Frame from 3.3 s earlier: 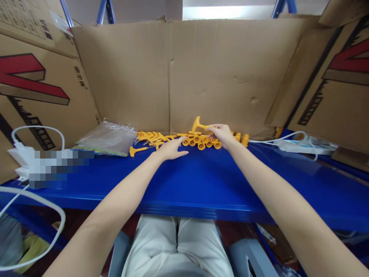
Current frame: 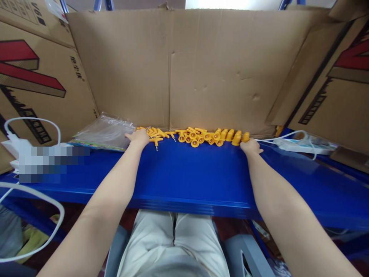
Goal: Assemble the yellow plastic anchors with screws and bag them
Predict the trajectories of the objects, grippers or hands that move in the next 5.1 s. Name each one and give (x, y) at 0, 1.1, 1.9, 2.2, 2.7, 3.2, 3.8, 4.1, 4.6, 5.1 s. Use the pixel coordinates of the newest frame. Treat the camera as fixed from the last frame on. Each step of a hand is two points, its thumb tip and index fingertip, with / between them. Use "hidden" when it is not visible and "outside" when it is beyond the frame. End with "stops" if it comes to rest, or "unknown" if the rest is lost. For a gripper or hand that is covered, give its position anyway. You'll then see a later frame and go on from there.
yellow T-handle screw: hidden (139, 141) (173, 142) (178, 145) stops
yellow plastic anchor sleeve: (246, 138) (245, 123) (196, 142) (194, 145) (195, 144) (190, 145) stops
left hand: (147, 138)/(145, 134) (159, 141)/(153, 137) (174, 142)/(176, 145) (180, 147)/(181, 148) (180, 147)/(182, 148) (176, 143)/(181, 135) (172, 146)/(174, 144) (173, 146)/(174, 144) (175, 148)/(174, 144) (179, 148)/(174, 144)
right hand: (240, 142)/(244, 141) (241, 125)/(243, 122) (196, 146)/(194, 142) (194, 148)/(192, 145) (194, 148)/(192, 143) (189, 149)/(185, 144) (191, 151)/(190, 141) (193, 140)/(195, 150) (192, 142)/(194, 141) (192, 137)/(195, 147)

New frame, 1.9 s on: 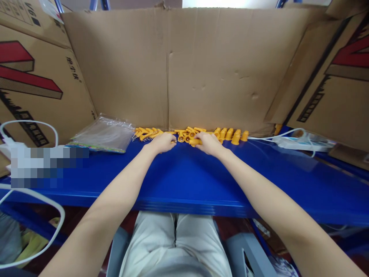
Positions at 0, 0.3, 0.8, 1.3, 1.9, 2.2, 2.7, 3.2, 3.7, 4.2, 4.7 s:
left hand: (174, 143)/(176, 145) (179, 147)/(180, 148) (179, 147)/(181, 148) (175, 143)/(180, 135) (172, 147)/(174, 144) (173, 146)/(174, 144) (174, 148)/(174, 144) (178, 148)/(173, 144) (179, 148)/(173, 144) (179, 147)/(174, 144) (180, 147)/(176, 143)
right hand: (195, 145)/(194, 142) (194, 148)/(191, 145) (194, 147)/(191, 143) (188, 149)/(185, 144) (191, 151)/(189, 141) (192, 139)/(194, 150) (192, 142)/(193, 141) (192, 137)/(195, 147) (190, 148)/(188, 138) (188, 146)/(187, 144) (187, 143)/(190, 146)

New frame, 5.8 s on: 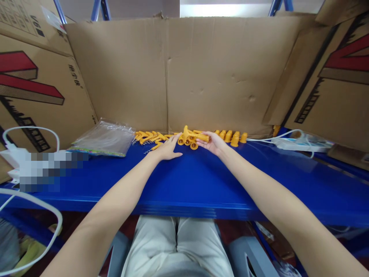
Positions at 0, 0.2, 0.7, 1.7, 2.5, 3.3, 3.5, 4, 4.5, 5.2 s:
yellow T-handle screw: (190, 134) (199, 127) (197, 121) (195, 130) stops
yellow plastic anchor sleeve: (202, 137) (210, 130) (202, 125) (198, 137) stops
yellow T-handle screw: (157, 146) (157, 146) (157, 146) (157, 146) (157, 146) (160, 143) (161, 137) (163, 146) (176, 152) (175, 151)
yellow plastic anchor sleeve: hidden hidden hidden hidden (233, 142) (234, 148) (233, 147) (229, 146) (218, 146) (199, 145)
left hand: (181, 154)/(182, 133) (182, 156)/(184, 136) (183, 156)/(185, 138) (183, 157)/(186, 140) (176, 152)/(179, 142) (159, 144)/(157, 137) (159, 139)/(158, 134) (168, 137)/(166, 138) (177, 154)/(177, 152) (169, 154)/(172, 152)
right hand: (203, 135)/(202, 133) (210, 126)/(210, 125) (202, 127)/(198, 123) (221, 130)/(222, 123) (231, 139)/(232, 135) (230, 145)/(233, 142) (229, 148)/(233, 143) (225, 148)/(228, 141) unknown

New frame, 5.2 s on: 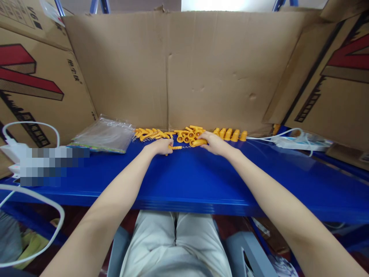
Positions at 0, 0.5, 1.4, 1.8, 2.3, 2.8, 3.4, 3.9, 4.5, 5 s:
yellow plastic anchor sleeve: (199, 142) (193, 146) (193, 144) (194, 143) (192, 142) (192, 143) (192, 143) (191, 143) (191, 144) (194, 145)
left hand: (169, 151)/(172, 149) (175, 148)/(177, 143) (174, 148)/(175, 145) (175, 148)/(176, 145) (175, 148)/(174, 143) (178, 148)/(174, 143) (178, 148)/(174, 144) (178, 148)/(175, 143) (179, 149)/(175, 144) (183, 150)/(179, 141)
right hand: (201, 145)/(197, 141) (193, 148)/(189, 144) (197, 133)/(199, 149) (197, 136)/(199, 148) (199, 150)/(195, 134) (196, 146)/(192, 139) (195, 146)/(193, 139) (195, 137)/(195, 152) (197, 136)/(192, 144) (196, 140)/(194, 143)

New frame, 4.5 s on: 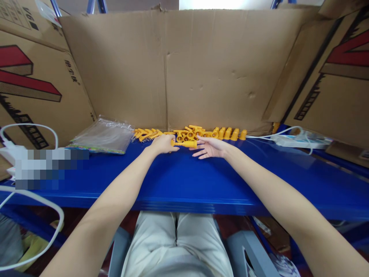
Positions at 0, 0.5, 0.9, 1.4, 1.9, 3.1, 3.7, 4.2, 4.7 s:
yellow T-handle screw: (178, 144) (179, 144) (197, 125) (201, 115) (200, 125) (200, 133) (200, 133) (200, 133) hidden
yellow plastic anchor sleeve: (191, 144) (194, 144) (210, 126) (204, 120) (199, 132) (205, 137) (205, 137) (205, 137) hidden
yellow plastic anchor sleeve: hidden hidden hidden hidden hidden hidden hidden (236, 138) (229, 145)
left hand: (178, 149)/(175, 144) (182, 150)/(178, 141) (175, 130)/(165, 121) (177, 138)/(173, 133) (180, 141)/(176, 135) (183, 153)/(182, 147) (183, 153)/(182, 147) (183, 153)/(182, 148) (169, 139)/(172, 136)
right hand: (196, 136)/(192, 144) (196, 139)/(194, 143) (212, 123)/(213, 123) (202, 121)/(200, 118) (198, 131)/(196, 131) (226, 138)/(231, 133) (227, 138)/(231, 137) (226, 140)/(229, 134) (222, 144)/(224, 142)

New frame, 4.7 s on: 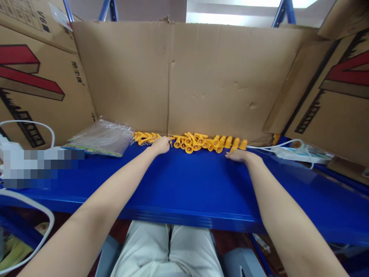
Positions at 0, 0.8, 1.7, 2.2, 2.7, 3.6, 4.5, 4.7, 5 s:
yellow T-handle screw: (170, 140) (171, 139) (170, 133) (167, 158) (164, 157) (172, 151) (178, 150) stops
yellow plastic anchor sleeve: (229, 154) (222, 152) (221, 152) (221, 152) (221, 147) (196, 150) (192, 150) stops
left hand: (169, 144)/(172, 141) (169, 145)/(174, 143) (172, 138)/(168, 140) (174, 154)/(171, 155) (167, 159)/(159, 156) (168, 153)/(170, 150) (174, 154)/(175, 149) stops
right hand: (222, 152)/(224, 150) (216, 158)/(214, 153) (215, 158)/(215, 155) (214, 160)/(214, 157) (215, 151)/(217, 151) (199, 154)/(196, 151) (192, 155)/(190, 145) (193, 155)/(195, 147) (194, 142)/(198, 155)

